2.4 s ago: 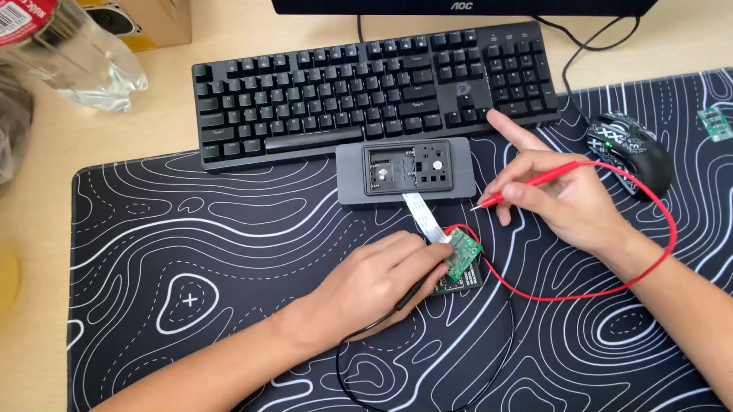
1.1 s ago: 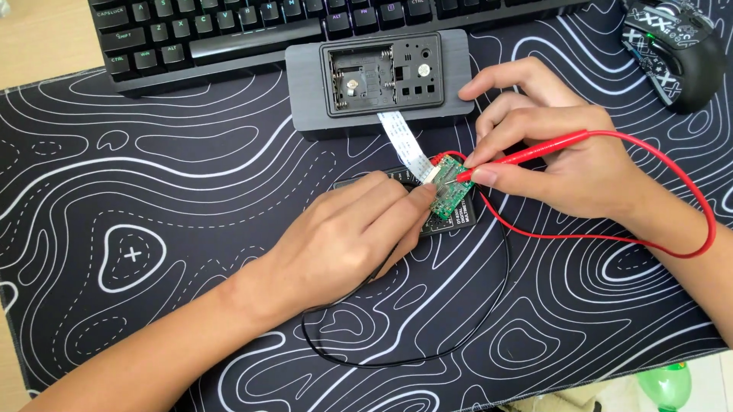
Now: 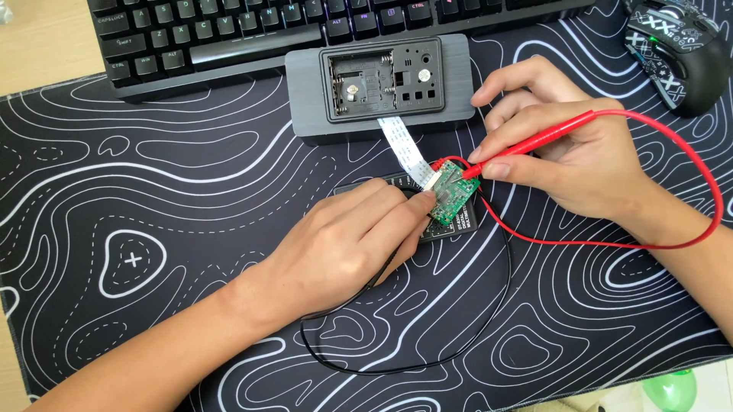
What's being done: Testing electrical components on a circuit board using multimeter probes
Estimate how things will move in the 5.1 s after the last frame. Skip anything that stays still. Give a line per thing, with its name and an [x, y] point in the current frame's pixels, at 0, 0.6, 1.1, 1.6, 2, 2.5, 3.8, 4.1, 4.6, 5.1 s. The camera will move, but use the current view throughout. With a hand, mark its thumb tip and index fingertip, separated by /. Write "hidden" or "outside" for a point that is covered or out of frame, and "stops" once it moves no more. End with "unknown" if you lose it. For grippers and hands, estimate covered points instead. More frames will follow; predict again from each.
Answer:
red multimeter probe: [528, 145] [523, 140] [526, 133] [521, 136] [515, 134] [521, 121] [509, 133] [517, 123] stops
black multimeter probe: [384, 269] [381, 271] [382, 272] [383, 269] [383, 268] [382, 270] [384, 264] [387, 238] hidden hidden
right hand: [481, 170]/[476, 153] [483, 170]/[480, 148] [483, 159]/[482, 143] [479, 159]/[482, 145] [474, 158]/[480, 151] [484, 144]/[488, 135] [470, 159]/[474, 152] [475, 148]/[480, 140] [473, 151]/[476, 146] [475, 148]/[474, 146]

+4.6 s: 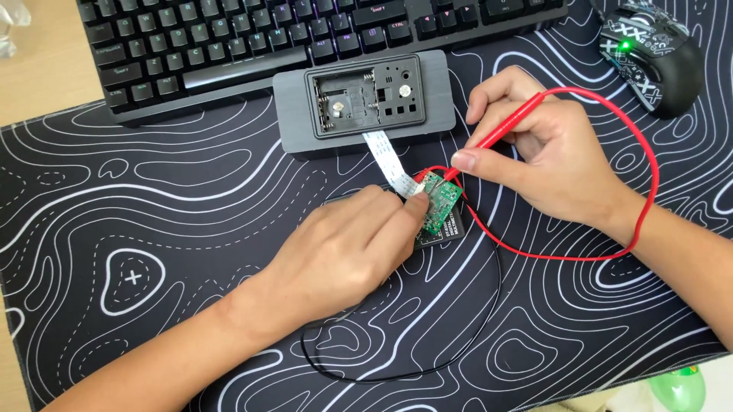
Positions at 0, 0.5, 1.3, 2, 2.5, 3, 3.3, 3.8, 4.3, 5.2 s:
left hand: [415, 214]/[417, 197] [407, 219]/[409, 216] [406, 224]/[414, 208] [408, 220]/[418, 202] [417, 219]/[421, 205] [421, 213]/[421, 199] [421, 212]/[424, 197] [414, 222]/[414, 207] [403, 227]/[411, 210] [407, 213]/[420, 194]

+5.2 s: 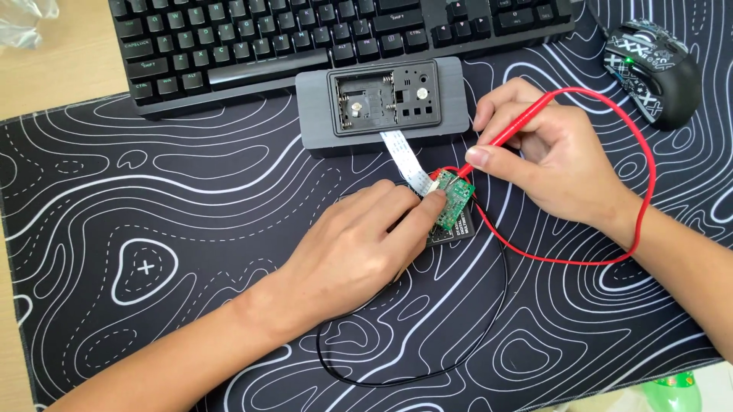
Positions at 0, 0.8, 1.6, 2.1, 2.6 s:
red multimeter probe: [506, 135] [519, 156] [523, 202] [530, 206] [530, 205]
left hand: [422, 211]/[436, 193] [433, 209]/[436, 203] [426, 214]/[434, 206] stops
right hand: [472, 155]/[474, 153] [474, 166]/[483, 166] [475, 199]/[482, 196] [479, 202]/[476, 200] [477, 197]/[484, 198]

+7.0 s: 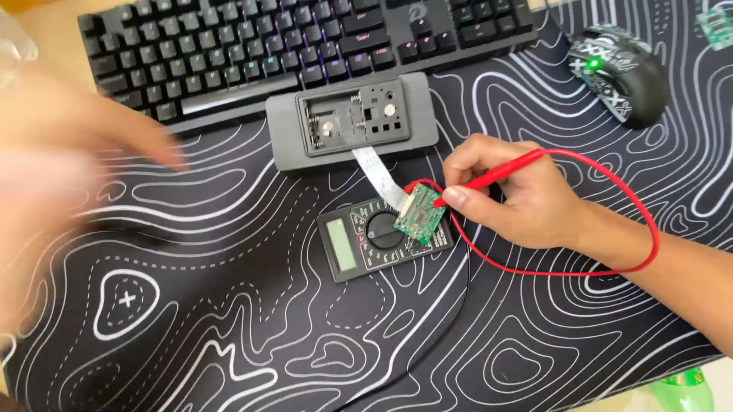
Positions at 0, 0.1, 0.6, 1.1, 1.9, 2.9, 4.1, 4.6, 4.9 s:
red multimeter probe: [490, 177] [488, 178] [489, 173] [489, 173] [485, 173] [488, 195] hidden hidden hidden
black multimeter probe: [120, 235] [178, 210] [348, 232] [359, 253] [371, 259] [385, 270] [384, 263] [388, 267] [387, 268]
green circuit board with white ribbon cable: [420, 214] [420, 214] [420, 214] [423, 212] [422, 205] [423, 207] [426, 201] [430, 205] [433, 202]
left hand: [171, 166]/[216, 191] [249, 201]/[249, 235] [377, 232]/[379, 219] [391, 233]/[396, 219] [398, 238]/[410, 221] [404, 236]/[392, 236] [399, 231]/[388, 239] [405, 236]/[391, 242] [407, 240]/[395, 247]

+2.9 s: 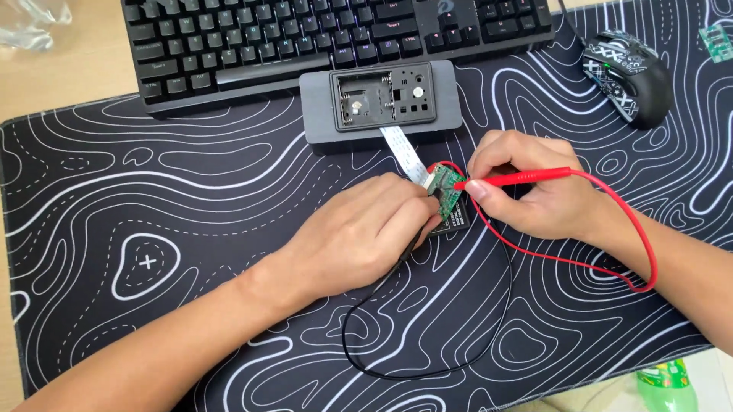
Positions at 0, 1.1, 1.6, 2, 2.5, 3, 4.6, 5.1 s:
red multimeter probe: [512, 179] hidden hidden hidden hidden [621, 182] hidden hidden
black multimeter probe: [413, 243] [412, 237] [414, 242] [414, 243] [414, 245] [414, 246] [399, 253] [405, 239]

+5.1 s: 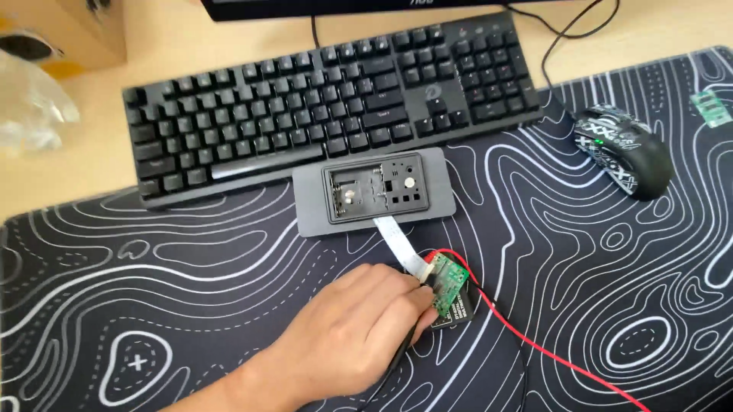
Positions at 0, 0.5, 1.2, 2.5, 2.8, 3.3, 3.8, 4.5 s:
black multimeter probe: [403, 343] [409, 330] [401, 333] [390, 343] [389, 347] [384, 349] [384, 352] [378, 358]
green circuit board with white ribbon cable: [447, 283] [448, 286] [447, 289] [444, 295] [444, 296] [445, 298] [445, 296] [442, 303]
left hand: [431, 310]/[422, 297] [431, 308]/[423, 297] [425, 300]/[424, 297] [433, 310]/[441, 290] [429, 311]/[431, 296] [424, 316]/[425, 299] stops

